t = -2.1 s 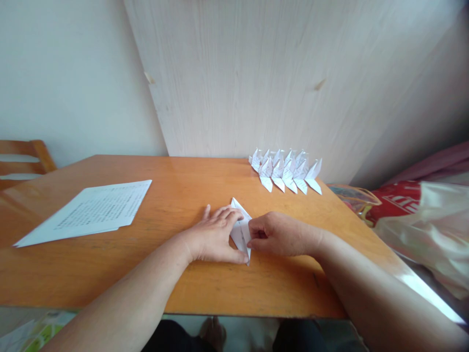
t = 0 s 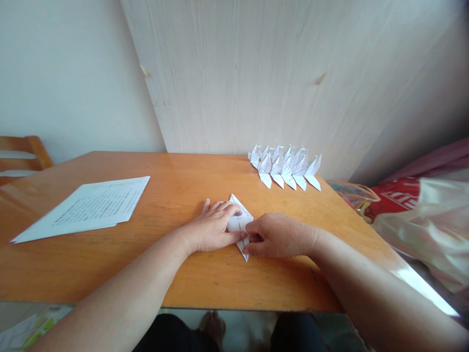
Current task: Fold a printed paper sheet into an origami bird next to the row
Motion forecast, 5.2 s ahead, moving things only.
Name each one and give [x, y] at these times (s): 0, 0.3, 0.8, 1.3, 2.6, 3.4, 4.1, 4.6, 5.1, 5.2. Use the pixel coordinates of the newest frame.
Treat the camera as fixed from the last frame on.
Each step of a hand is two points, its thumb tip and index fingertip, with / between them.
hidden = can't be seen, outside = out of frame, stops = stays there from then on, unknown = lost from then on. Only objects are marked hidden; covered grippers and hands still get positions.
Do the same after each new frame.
left hand: [248, 236]/[243, 217] [245, 236]/[243, 219] [246, 238]/[243, 217] [247, 240]/[243, 217] [228, 213]/[240, 211] [227, 214]/[240, 211] [228, 219]/[243, 216] [232, 222]/[248, 224] stops
right hand: [251, 250]/[259, 249] [258, 232]/[260, 235] [256, 234]/[247, 228] [255, 239]/[254, 240] [255, 239]/[241, 234] [254, 239]/[241, 235] [255, 239]/[239, 232] [255, 238]/[238, 231] [266, 216]/[259, 217] [264, 220]/[258, 223]

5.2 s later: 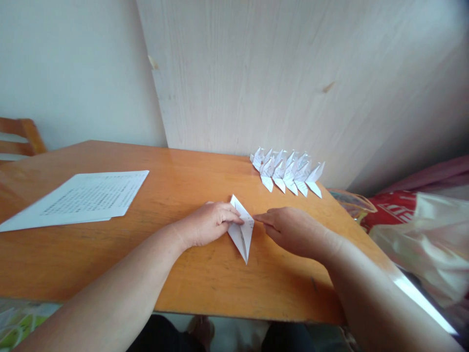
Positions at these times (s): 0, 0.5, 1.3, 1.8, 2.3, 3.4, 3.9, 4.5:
left hand: [233, 223]/[250, 226] [237, 230]/[247, 228] [243, 249]/[245, 228] [244, 251]/[246, 228] [245, 252]/[246, 228] [246, 264]/[247, 226] stops
right hand: [266, 224]/[259, 227] [262, 237]/[262, 240] [263, 240]/[263, 243] [264, 244]/[264, 247] [262, 242]/[267, 251] [264, 253]/[262, 255] [262, 257]/[262, 260] [262, 258]/[260, 258]

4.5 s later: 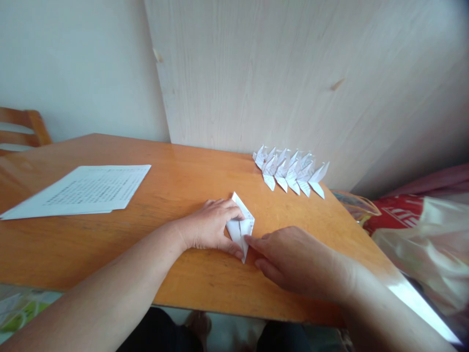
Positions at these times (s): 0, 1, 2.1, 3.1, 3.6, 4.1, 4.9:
left hand: [244, 261]/[246, 223] [244, 254]/[247, 225] [244, 254]/[248, 223] [246, 249]/[247, 223] [245, 228]/[243, 222] [244, 229]/[243, 220] [246, 232]/[243, 215]
right hand: [260, 256]/[259, 256] [260, 262]/[255, 261] [258, 272]/[256, 269] [263, 295]/[257, 280] [259, 299]/[260, 282] unknown

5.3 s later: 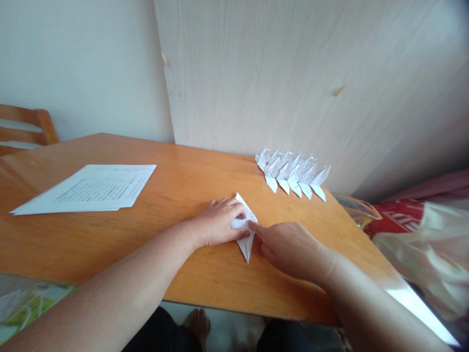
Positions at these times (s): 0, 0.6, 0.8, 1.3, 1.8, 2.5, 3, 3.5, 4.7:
left hand: [250, 233]/[244, 221] [251, 232]/[244, 221] [251, 234]/[244, 222] [247, 234]/[244, 222] [247, 234]/[245, 222] [236, 231]/[246, 220] [227, 221]/[242, 221] [240, 224]/[248, 222] [245, 258]/[252, 230]
right hand: [262, 239]/[255, 232] [269, 245]/[259, 237] [270, 253]/[264, 253] [271, 281]/[259, 275] [266, 274]/[263, 280] [265, 284]/[259, 277] [263, 285]/[260, 279] [261, 286]/[261, 280] [262, 225]/[248, 221]

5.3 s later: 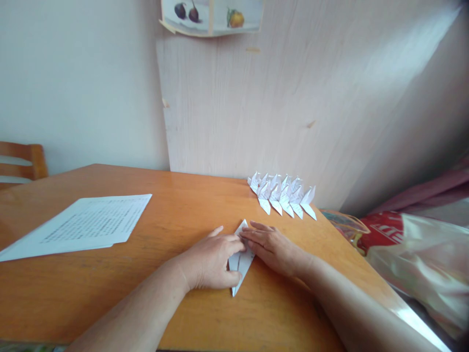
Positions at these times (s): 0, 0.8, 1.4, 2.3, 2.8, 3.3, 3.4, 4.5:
partly folded white printed paper: [241, 254] [243, 251] [241, 252] [242, 236] [242, 253] [243, 255] stops
left hand: [238, 275]/[248, 262] [249, 277]/[248, 251] [224, 249]/[239, 241] [235, 224]/[236, 210] [228, 237]/[234, 224] [230, 257]/[241, 247] [231, 257]/[241, 244] [232, 264]/[235, 252]
right hand: [251, 243]/[238, 238] [256, 234]/[244, 224] [261, 258]/[243, 235] [251, 237]/[248, 233] [256, 241]/[252, 230] [255, 258]/[240, 243] [255, 258]/[241, 243] [248, 258]/[239, 248]

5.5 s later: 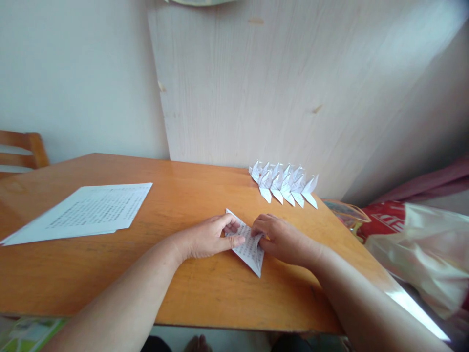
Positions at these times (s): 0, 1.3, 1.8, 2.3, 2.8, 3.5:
partly folded white printed paper: [245, 242] [241, 245] [241, 241] [241, 242] [241, 247] [240, 250]
left hand: [243, 242]/[241, 231] [224, 242]/[239, 232] [232, 230]/[239, 227] [232, 231]/[238, 228] [230, 238]/[232, 237] [232, 248]/[231, 238]
right hand: [266, 240]/[254, 240] [258, 237]/[257, 238] [255, 230]/[258, 236] [250, 233]/[249, 233] [257, 238]/[254, 238] [259, 247]/[251, 239]

